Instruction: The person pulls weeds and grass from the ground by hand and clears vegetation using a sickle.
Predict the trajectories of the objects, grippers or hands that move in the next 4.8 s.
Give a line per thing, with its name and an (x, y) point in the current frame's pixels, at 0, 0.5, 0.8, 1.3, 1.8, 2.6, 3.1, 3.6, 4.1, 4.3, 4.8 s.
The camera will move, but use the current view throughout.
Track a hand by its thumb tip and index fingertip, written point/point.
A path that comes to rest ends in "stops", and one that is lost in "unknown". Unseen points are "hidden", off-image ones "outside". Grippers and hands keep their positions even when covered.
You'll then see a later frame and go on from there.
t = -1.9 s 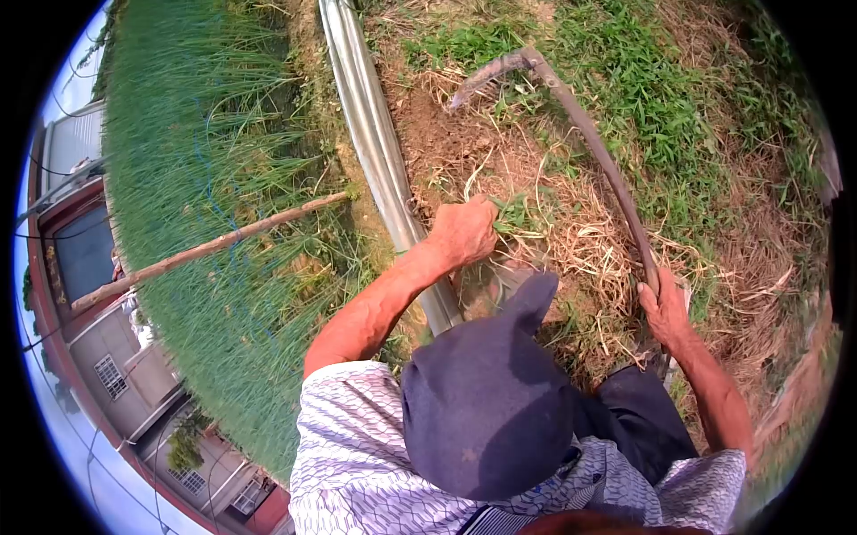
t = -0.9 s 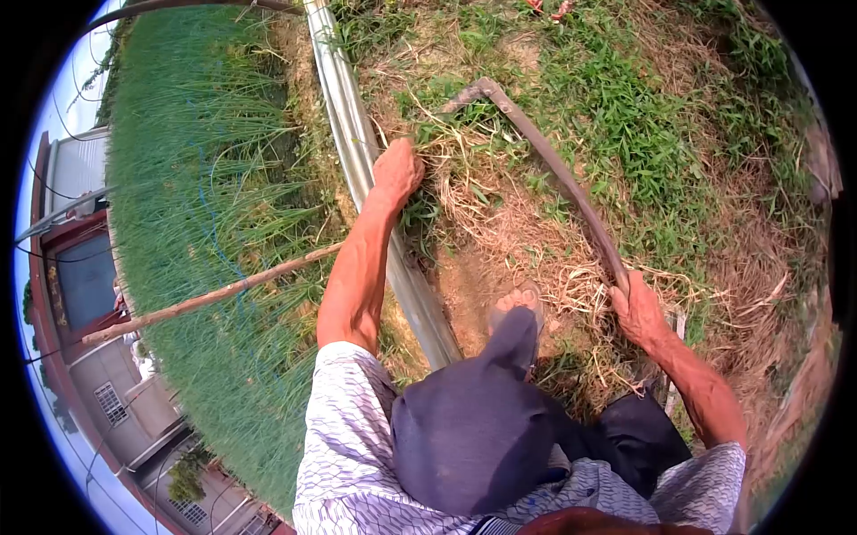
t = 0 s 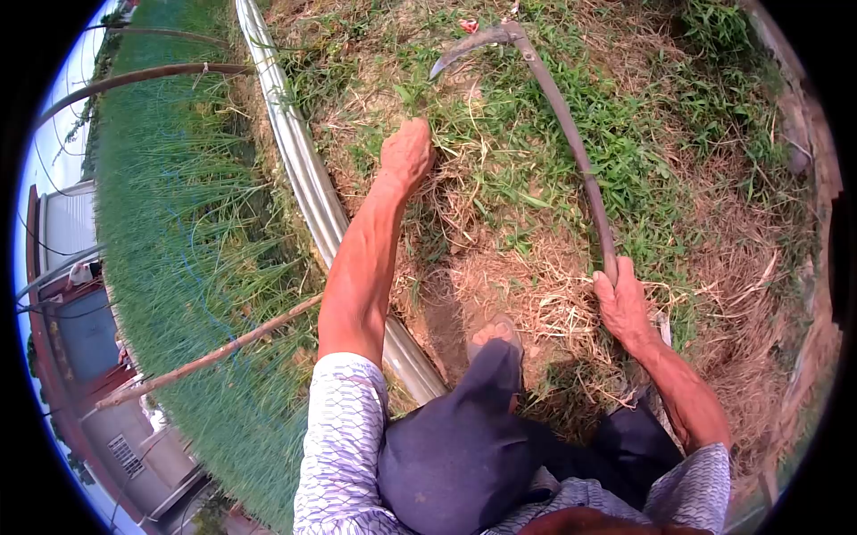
wooden-handled sickle: (565, 120) (563, 130) (557, 139) (550, 135) (544, 169) (570, 121) (568, 162) (573, 169) (585, 192) (569, 142) (528, 119)
bunch of weeds and dry straw: (442, 163) (504, 258) (437, 195) (432, 191) (455, 205) (457, 208) (449, 204) (467, 225) (476, 228) (470, 232) (416, 201)
left hand: (422, 137)/(421, 128) (489, 243)/(490, 238) (411, 155)/(400, 142) (409, 155)/(405, 157) (431, 181)/(430, 174) (446, 167)/(456, 134) (420, 168)/(426, 149) (447, 211)/(445, 188) (449, 211)/(451, 198) (443, 228)/(445, 215) (385, 174)/(381, 168)
right hand: (600, 279)/(613, 273) (607, 284)/(619, 276) (599, 286)/(616, 276) (593, 276)/(605, 271) (613, 295)/(622, 292) (612, 274)/(622, 269) (630, 309)/(640, 301) (634, 310)/(644, 298) (643, 343)/(654, 338) (618, 299)/(629, 295) (583, 258)/(594, 253)

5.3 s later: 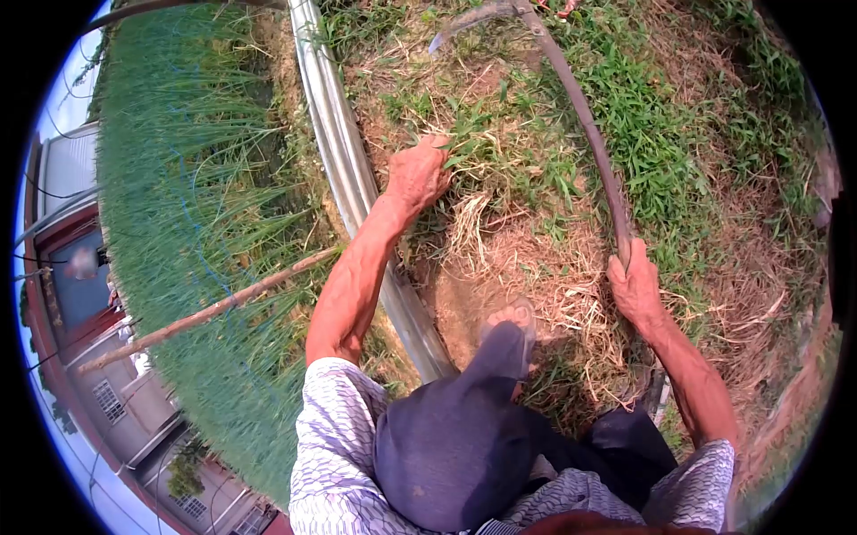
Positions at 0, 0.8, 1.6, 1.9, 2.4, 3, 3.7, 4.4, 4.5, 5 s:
wooden-handled sickle: (580, 104) (578, 129) (616, 188) (634, 185) (621, 241) (668, 170) (633, 237) (631, 245) (636, 221) (680, 215)
bunch of weeds and dry straw: (469, 185) (446, 176) (508, 220) (542, 252) (499, 275) (512, 198) (527, 259) (540, 257) (539, 260) (443, 201)
left hand: (443, 162)/(444, 151) (421, 153)/(416, 147) (478, 230)/(478, 219) (518, 262)/(517, 241) (480, 301)/(465, 294) (511, 149)/(523, 132) (503, 254)/(511, 229) (504, 279)/(515, 239) (513, 278)/(524, 239) (412, 180)/(406, 177)
right hand: (618, 264)/(629, 260) (617, 277)/(627, 271) (679, 326)/(685, 316) (665, 340)/(676, 331) (667, 380)/(675, 369) (667, 330)/(677, 323) (647, 384)/(647, 377) (631, 379)/(640, 357) (639, 353)/(648, 339) (652, 372)/(663, 380)

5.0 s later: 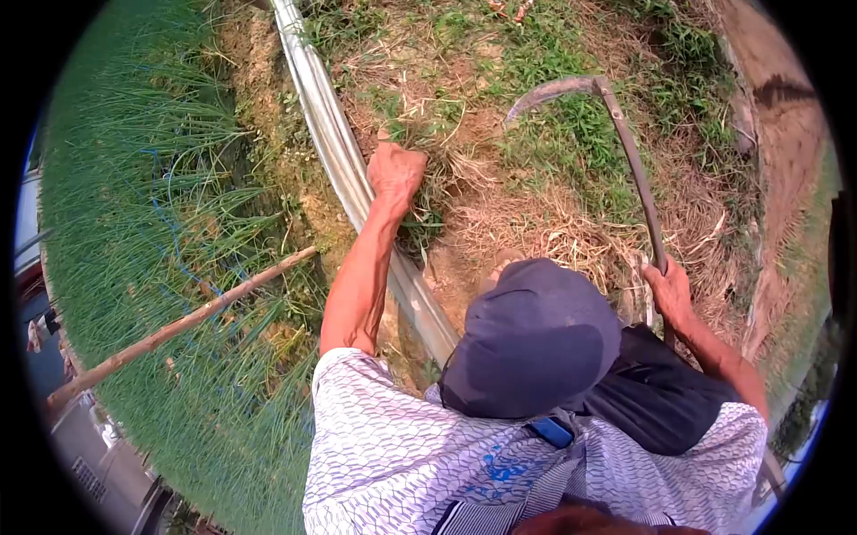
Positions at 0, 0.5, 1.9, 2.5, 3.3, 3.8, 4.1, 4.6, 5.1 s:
wooden-handled sickle: (629, 147) (552, 94) (501, 219) (509, 210) (521, 208) (519, 217) stops
bunch of weeds and dry straw: (435, 171) (487, 204) hidden hidden hidden hidden hidden hidden hidden
bunch of green weeds: hidden hidden (584, 144) (519, 126) (581, 113) (595, 135) (591, 133) (584, 148) (579, 180)
left hand: (405, 156)/(397, 154) (515, 267)/(526, 241) (476, 204)/(489, 213) (490, 193)/(500, 205) (499, 191)/(506, 203) (498, 203)/(505, 214) (494, 204)/(504, 215) (499, 205)/(505, 216) (496, 196)/(506, 209)
right hand: (645, 266)/(654, 275) (621, 192)/(631, 193) (591, 144)/(595, 135) (527, 126)/(532, 121) (571, 89)/(573, 84) (578, 108)/(583, 96) (578, 110)/(580, 111) (580, 140)/(578, 124) (582, 169)/(575, 163)

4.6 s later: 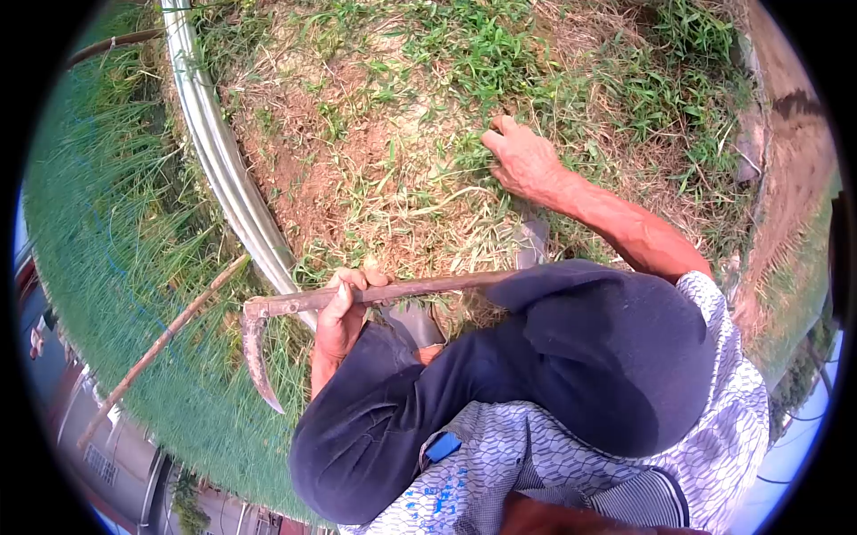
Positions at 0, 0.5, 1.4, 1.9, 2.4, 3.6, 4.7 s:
wooden-handled sickle: (364, 294) (367, 289) (358, 295) (351, 299) (339, 292) (339, 289) (361, 293)
red and white plastic strip: outside outside outside outside outside outside (470, 59)
bunch of green weeds: (498, 174) (460, 238) (472, 113) (487, 77) (423, 48) (381, 90) (461, 147)
right hand: (495, 162)/(493, 142) (467, 224)/(464, 210) (458, 81)/(446, 65) (460, 38)/(474, 38) (379, 7)/outside (334, 66)/(346, 61) (510, 122)/(502, 110)

